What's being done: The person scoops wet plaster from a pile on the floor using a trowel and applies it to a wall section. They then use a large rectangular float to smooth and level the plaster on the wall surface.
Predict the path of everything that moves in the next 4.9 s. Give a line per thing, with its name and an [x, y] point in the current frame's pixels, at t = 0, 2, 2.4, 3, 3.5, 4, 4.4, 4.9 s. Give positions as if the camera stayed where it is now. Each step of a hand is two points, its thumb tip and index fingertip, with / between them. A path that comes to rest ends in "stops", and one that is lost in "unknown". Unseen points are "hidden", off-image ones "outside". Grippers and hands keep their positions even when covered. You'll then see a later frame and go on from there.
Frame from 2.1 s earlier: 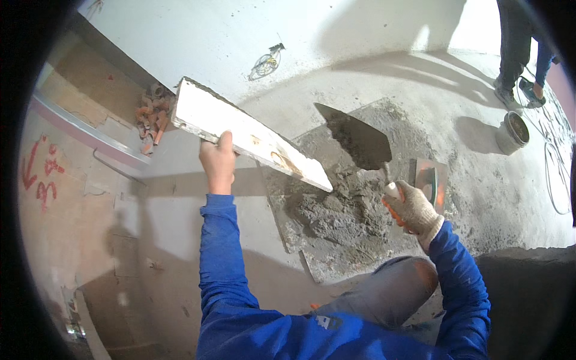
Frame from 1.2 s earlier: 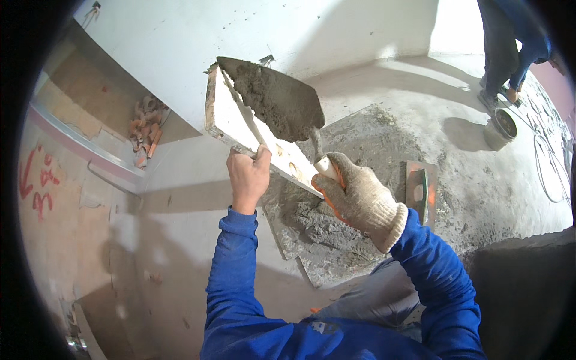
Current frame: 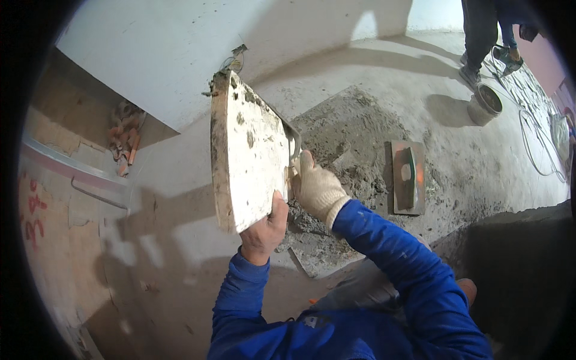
long white screed board: [252, 153] [233, 100] [233, 102] [202, 131] [174, 133] [170, 123] [173, 123] [192, 116]
pointed trowel with white handle: [292, 144] [374, 132] [337, 140] [336, 166] [286, 188] [270, 164] [267, 173] [299, 176]
left hand: [273, 194]/[265, 173] [186, 93]/[183, 86] [179, 81]/[184, 80] [137, 98]/[155, 76] [140, 107]/[155, 89] [152, 104]/[170, 87] [168, 103]/[185, 94] [165, 97]/[180, 93]
right hand: [298, 180]/[311, 159] [360, 172]/[358, 176] [338, 221]/[343, 205] [339, 227]/[339, 215] [329, 282]/[331, 238] [326, 305]/[329, 246] [326, 311]/[327, 250] [342, 290]/[344, 242]

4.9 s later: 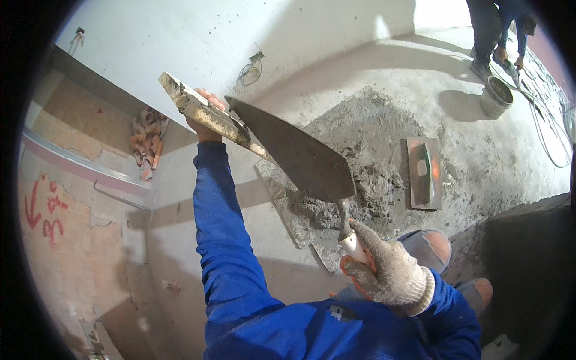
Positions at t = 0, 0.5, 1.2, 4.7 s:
long white screed board: [214, 119] [216, 121] [215, 112] [420, 159]
pointed trowel with white handle: [308, 164] [324, 181] [364, 176] [335, 195]
left hand: [189, 102]/[203, 99] [177, 96]/[195, 82] [98, 80]/[120, 67] [318, 78]/[323, 83]
right hand: [348, 269]/[351, 224] [352, 245]/[354, 225] [365, 217]/[367, 217] [470, 348]/[470, 347]

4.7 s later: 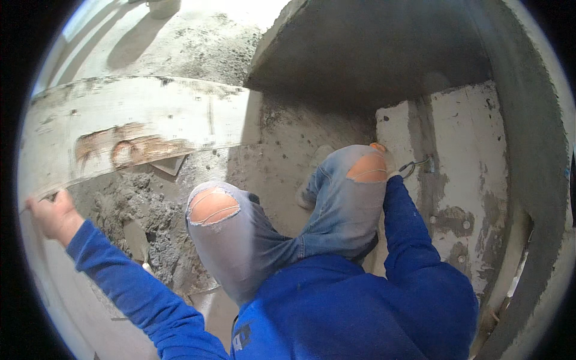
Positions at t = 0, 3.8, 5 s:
long white screed board: [144, 121] [173, 78] [365, 89]
right hand: [373, 144]/[371, 144] [218, 97]/[223, 45] [356, 117]/[356, 107]

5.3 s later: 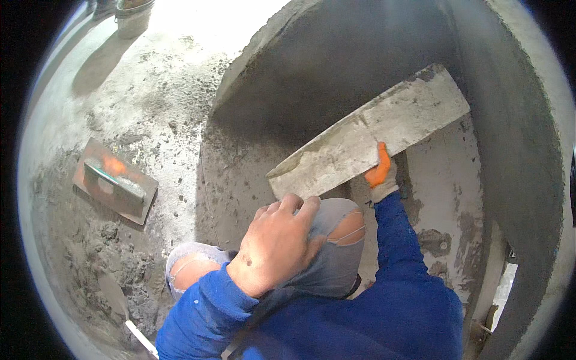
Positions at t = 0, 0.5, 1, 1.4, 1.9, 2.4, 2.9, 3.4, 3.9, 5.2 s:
long white screed board: [371, 135] [392, 131] [395, 123] [396, 124] [394, 120] [395, 119] [385, 116] [371, 99] [392, 107] [385, 109]
left hand: [315, 241]/[312, 200] [321, 243]/[319, 200] [317, 245]/[318, 201] [309, 246]/[308, 200] [298, 250]/[295, 200] [288, 253]/[283, 204] [290, 248]/[293, 203] [288, 249]/[287, 203] [277, 252]/[276, 204] [286, 261]/[283, 208]
right hand: [383, 144]/[372, 136] [406, 133]/[399, 132] [398, 127]/[397, 129] [397, 126]/[395, 127] [394, 121]/[393, 124] [394, 119]/[395, 126] [356, 130]/[369, 126] [338, 112]/[345, 116] [380, 111]/[386, 116] [374, 119]/[376, 119]

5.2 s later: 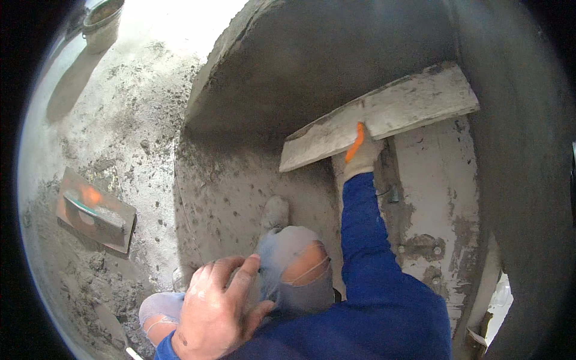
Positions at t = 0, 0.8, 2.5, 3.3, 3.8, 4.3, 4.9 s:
long white screed board: [373, 112] [380, 118] [386, 129] [395, 131] [396, 127] [385, 133] [383, 131]
left hand: [263, 311]/[253, 260] [264, 306]/[252, 256] [251, 302]/[241, 252] [245, 296]/[233, 250] [234, 284]/[221, 247] stops
right hand: [361, 125]/[364, 123] [383, 124]/[379, 120] [393, 129]/[387, 124] [393, 132]/[392, 130] [394, 129]/[393, 124] [382, 136]/[383, 131] [377, 135]/[381, 129]

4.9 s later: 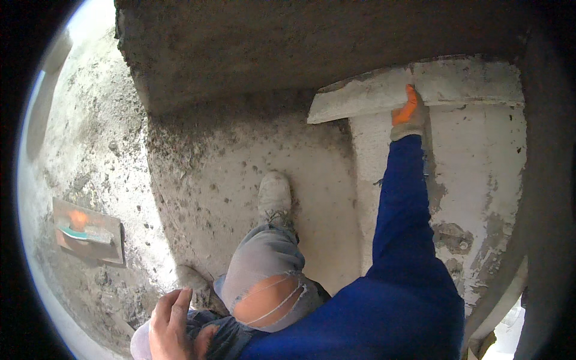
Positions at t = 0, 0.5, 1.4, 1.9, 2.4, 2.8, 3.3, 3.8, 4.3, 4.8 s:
long white screed board: [414, 87] [433, 87] [429, 88] [426, 90] [426, 88] [427, 88] [438, 89] [413, 80] [418, 82] [416, 107]
left hand: [203, 325]/[188, 289] [209, 315]/[196, 280] [201, 317]/[184, 280] [199, 316]/[185, 279] [202, 317]/[184, 283] [199, 316]/[183, 283] [195, 319]/[176, 284] [212, 316]/[196, 283] [196, 318]/[181, 285] [204, 322]/[185, 285]
right hand: [405, 92]/[411, 84] [435, 96]/[431, 84] [423, 100]/[426, 92] [426, 100]/[419, 98] [419, 97]/[418, 100] [413, 96]/[414, 98] [436, 91]/[434, 87] [390, 103]/[398, 91] [412, 87]/[414, 79] [405, 138]/[411, 116]

